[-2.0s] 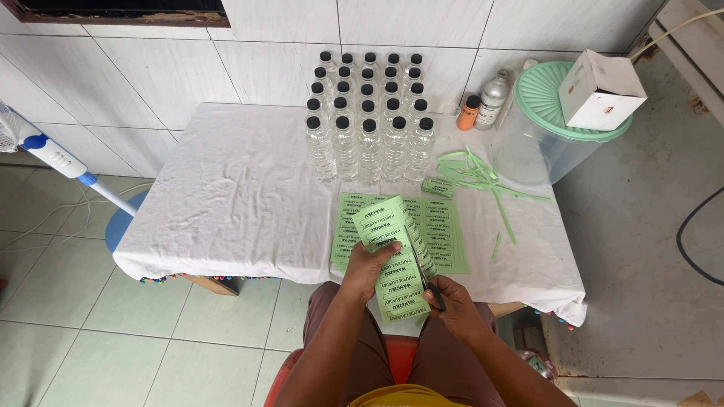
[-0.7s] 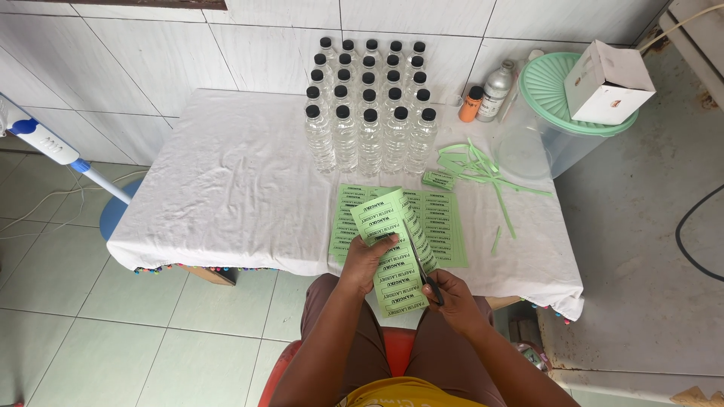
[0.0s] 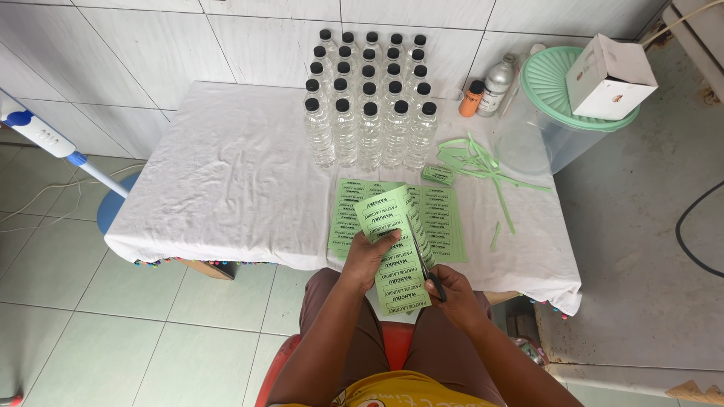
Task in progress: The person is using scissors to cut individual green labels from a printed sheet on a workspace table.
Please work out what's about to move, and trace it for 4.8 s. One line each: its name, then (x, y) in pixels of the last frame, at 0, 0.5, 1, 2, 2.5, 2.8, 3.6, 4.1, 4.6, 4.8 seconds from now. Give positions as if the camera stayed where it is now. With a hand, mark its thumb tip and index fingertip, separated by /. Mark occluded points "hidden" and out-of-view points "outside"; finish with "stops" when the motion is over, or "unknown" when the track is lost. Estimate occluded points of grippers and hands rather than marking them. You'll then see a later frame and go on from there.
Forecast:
green label strip: (394, 250) (397, 251) (398, 250) (396, 252) (395, 252) (396, 252) (398, 259) (401, 263) (405, 262) (411, 257)
green printed label sheet: (417, 226) (417, 216) (415, 205) (408, 194) (402, 186) (403, 186) (406, 190) (407, 190) (404, 189) (400, 192)
left hand: (403, 232)/(400, 224) (410, 233)/(406, 228) (408, 232)/(404, 226) (407, 235)/(402, 229) (408, 234)/(404, 227) (406, 236)/(402, 229) (410, 239)/(407, 230) (414, 243)/(409, 233) (417, 246)/(410, 234) (400, 238)/(384, 214)

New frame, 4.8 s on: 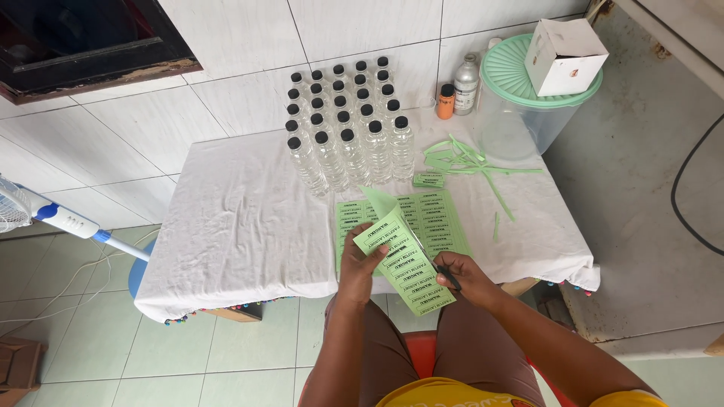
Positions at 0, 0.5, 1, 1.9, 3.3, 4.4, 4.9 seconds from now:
green printed label sheet: (381, 203) (373, 209) (368, 205) (391, 199) (402, 203) (367, 210) (373, 206)
left hand: (390, 247)/(372, 227) (385, 243)/(380, 232) (394, 236)/(378, 230) (400, 239)/(389, 232) stops
right hand: (433, 274)/(438, 276) (427, 285)/(431, 283) stops

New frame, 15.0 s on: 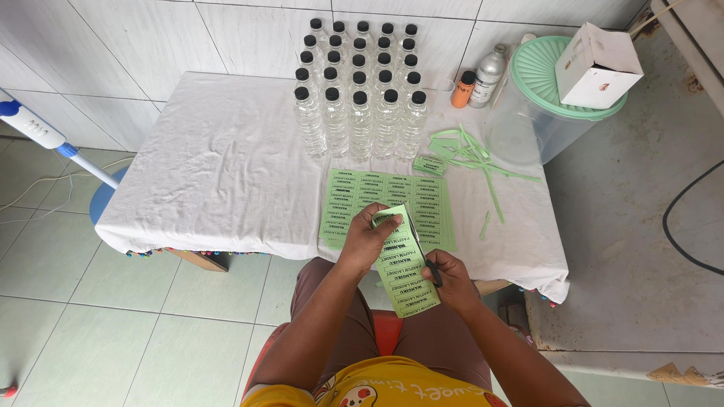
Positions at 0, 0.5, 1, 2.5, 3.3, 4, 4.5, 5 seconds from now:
black-handled scissors: (428, 261) (429, 257) (428, 256) (397, 202) (443, 207) (494, 204) (523, 214) (527, 214)
green label strip: (403, 262) (407, 266) (405, 265) (368, 211) (382, 211) (408, 206) (425, 212) (424, 214)
green printed label sheet: hidden hidden hidden (360, 178) (345, 189) stops
left hand: (406, 218)/(401, 221) (413, 225)/(407, 226) (412, 224)/(406, 225) (354, 176)/(350, 173) (355, 208)/(345, 204) (370, 215)/(364, 211) (370, 219)/(366, 216) (362, 227)/(357, 226)
right hand: (417, 268)/(424, 269) (424, 267)/(431, 268) (423, 265)/(430, 269) (388, 201)/(392, 205) (423, 207)/(430, 211) (464, 213)/(482, 215) (492, 213)/(507, 216) (492, 213)/(507, 216)

